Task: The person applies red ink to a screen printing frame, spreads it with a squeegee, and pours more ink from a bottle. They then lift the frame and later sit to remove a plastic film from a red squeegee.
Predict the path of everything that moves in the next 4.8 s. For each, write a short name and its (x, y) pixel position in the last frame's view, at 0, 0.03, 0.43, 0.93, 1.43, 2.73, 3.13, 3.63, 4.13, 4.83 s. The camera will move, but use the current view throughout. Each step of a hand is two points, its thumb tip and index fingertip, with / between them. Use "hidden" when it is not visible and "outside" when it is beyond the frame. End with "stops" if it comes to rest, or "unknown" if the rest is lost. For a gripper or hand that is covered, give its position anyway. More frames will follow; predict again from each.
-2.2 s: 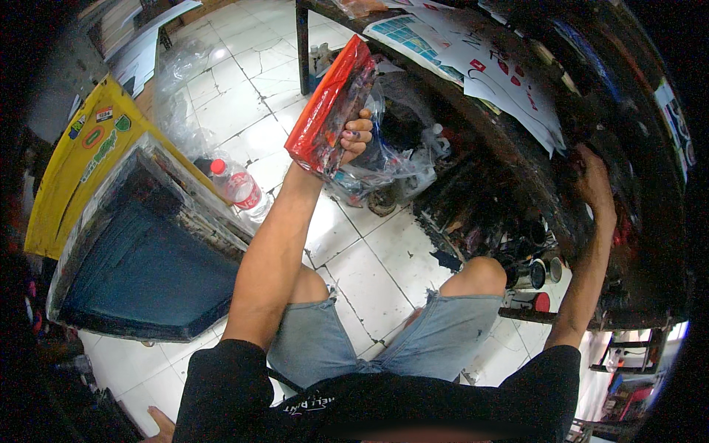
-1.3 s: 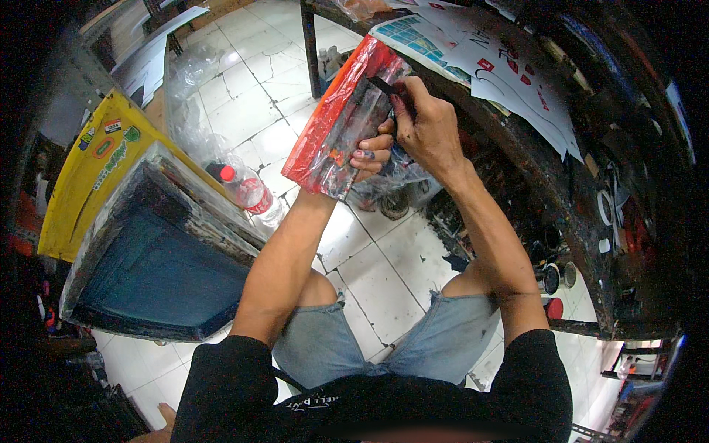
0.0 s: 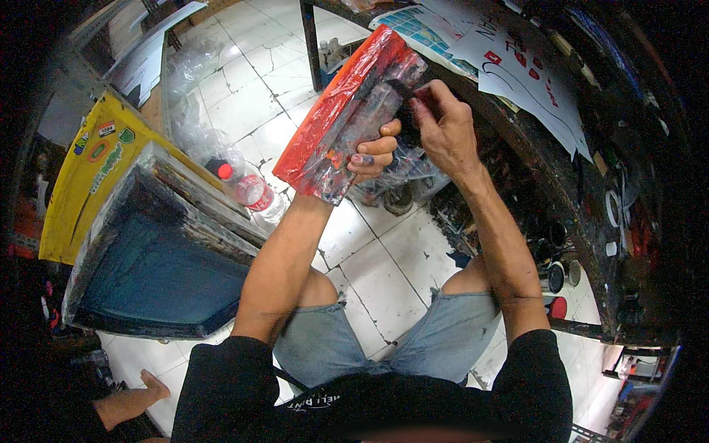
red squeegee with orange blade: (350, 114) (349, 113) (351, 114) (354, 115) (356, 115) (367, 122) (364, 119) (373, 125) (367, 121) (373, 124)
red-stained plastic film: (342, 109) (341, 108) (345, 109) (349, 110) (351, 111) (363, 119) (360, 115) (370, 121) (364, 117) (371, 122)
small dark metal blade: (403, 90) (405, 87) (401, 91) (402, 92) (403, 93) (425, 96) (411, 94) (426, 98) (419, 95) (422, 103)
left hand: (342, 98)/(381, 130) (342, 98)/(381, 129) (344, 101)/(384, 132) (346, 102)/(383, 134) (350, 100)/(386, 136) (340, 111)/(392, 140) (356, 100)/(392, 137) (364, 108)/(396, 143) (340, 110)/(393, 139) (373, 110)/(393, 142)
right hand: (416, 106)/(418, 100) (416, 105)/(417, 99) (411, 100)/(407, 95) (413, 98)/(408, 94) (414, 99)/(410, 96) (424, 92)/(423, 92) (414, 100)/(417, 98) (418, 90)/(415, 101) stops

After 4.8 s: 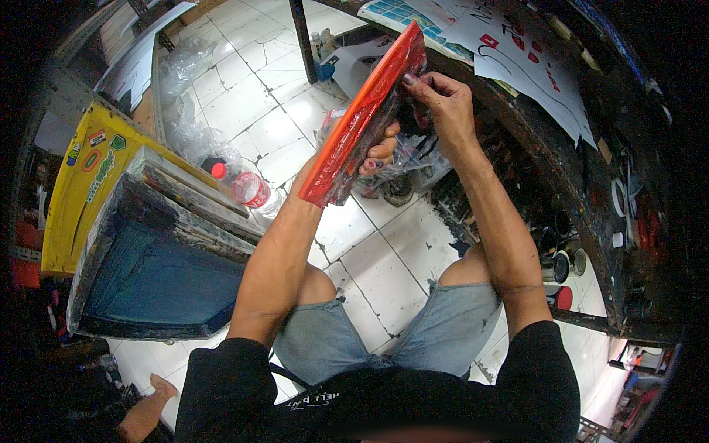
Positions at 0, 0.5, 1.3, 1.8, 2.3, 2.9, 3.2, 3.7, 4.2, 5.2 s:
red squeegee with orange blade: (363, 115) (368, 118) (365, 127) (378, 132) (370, 134) (315, 102) (298, 104) (273, 112) (266, 96) (320, 106)
red-stained plastic film: (361, 113) (368, 117) (371, 127) (388, 130) (400, 122) (359, 119) (354, 134) (396, 108) (389, 89) (401, 82)
small dark metal blade: (415, 91) (428, 136) (566, 96) (565, 125) stops
left hand: (363, 100)/(386, 133) (371, 104)/(383, 134) (349, 104)/(364, 114) (362, 119)/(376, 117) (358, 128)/(352, 126) (307, 83)/(301, 107) (282, 90)/(288, 112) (249, 107)/(259, 106) (235, 94)/(254, 103) (312, 85)/(338, 109)
right hand: (409, 81)/(407, 93) (438, 68)/(422, 72) (565, 88)/(575, 83) (450, 88)/(425, 70) (455, 105)/(453, 98) (423, 147)/(422, 136) (423, 161)/(421, 152) (515, 121)/(517, 121) (444, 103)/(460, 84) (426, 73)/(434, 70)

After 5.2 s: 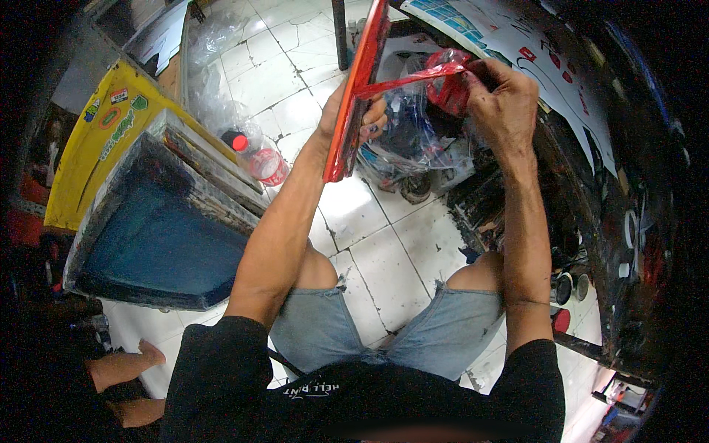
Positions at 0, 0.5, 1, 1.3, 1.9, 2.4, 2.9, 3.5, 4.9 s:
red squeegee with orange blade: (357, 91) (319, 94) (336, 90) (422, 134) (405, 140) (381, 151) (367, 153) (377, 154) (369, 151)
red-stained plastic film: (441, 80) (554, 25) (542, 146) (547, 191) (563, 186) (513, 81) (454, 63) (408, 92) (407, 80)
left hand: (351, 69)/(374, 97) (311, 76)/(330, 99) (328, 71)/(356, 91) (427, 114)/(431, 133) (403, 115)/(401, 128) (377, 131)/(378, 135) (363, 134)/(365, 139) (370, 139)/(361, 143) (362, 132)/(367, 139)
right hand: (467, 75)/(475, 74) (584, 12)/(578, 10) (572, 149)/(580, 142) (571, 197)/(575, 186) (585, 195)/(591, 185) (523, 97)/(530, 94) (446, 81)/(451, 80) (410, 91)/(414, 89) (408, 79)/(409, 73)

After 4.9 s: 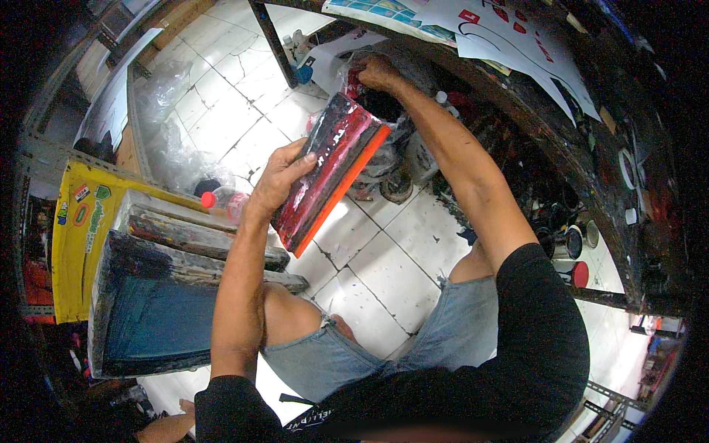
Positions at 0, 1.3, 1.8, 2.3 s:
red squeegee with orange blade: (330, 172) (244, 144) (265, 134) (279, 130)
red-stained plastic film: (353, 81) (368, 83) stops
left hand: (316, 156)/(325, 160) (249, 136)/(269, 145) (260, 122)/(307, 114) (278, 123)/(317, 116)
right hand: (355, 79)/(355, 72) (397, 106)/(390, 92) (401, 79)/(403, 80) (382, 106)/(386, 88)

